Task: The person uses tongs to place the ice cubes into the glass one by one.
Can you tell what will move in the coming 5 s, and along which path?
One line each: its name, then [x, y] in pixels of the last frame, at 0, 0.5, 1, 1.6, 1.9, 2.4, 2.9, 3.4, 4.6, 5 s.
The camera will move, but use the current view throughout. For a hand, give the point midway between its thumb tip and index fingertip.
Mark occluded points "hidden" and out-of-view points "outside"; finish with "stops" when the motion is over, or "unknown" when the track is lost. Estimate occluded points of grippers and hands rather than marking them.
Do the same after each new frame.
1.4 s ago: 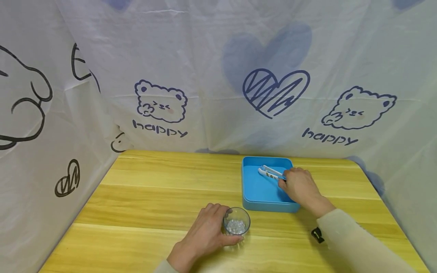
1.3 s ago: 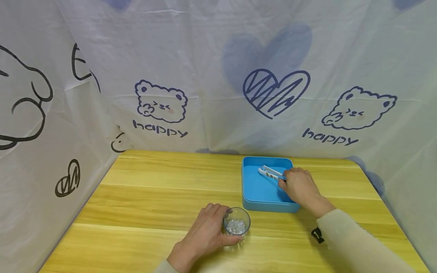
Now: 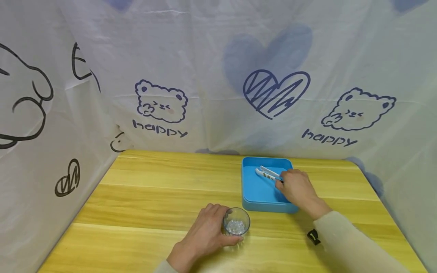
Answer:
white tongs with patterned arms: [274, 177] [277, 177] [278, 178] [281, 182] [282, 186] [276, 200] [270, 219] [265, 226] stops
clear ice cube: hidden hidden [261, 171] [262, 175] [262, 177] [251, 187] [241, 206] hidden hidden hidden
right hand: [277, 181] [281, 183] [282, 184] [288, 189] [287, 193] [281, 205] [272, 223] [270, 229] stops

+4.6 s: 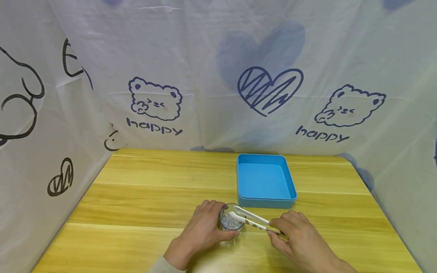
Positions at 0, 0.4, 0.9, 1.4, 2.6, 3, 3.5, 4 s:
white tongs with patterned arms: [259, 222] [260, 222] [268, 208] [315, 181] [308, 192] stops
right hand: [264, 226] [265, 226] [273, 215] [313, 189] [306, 203] stops

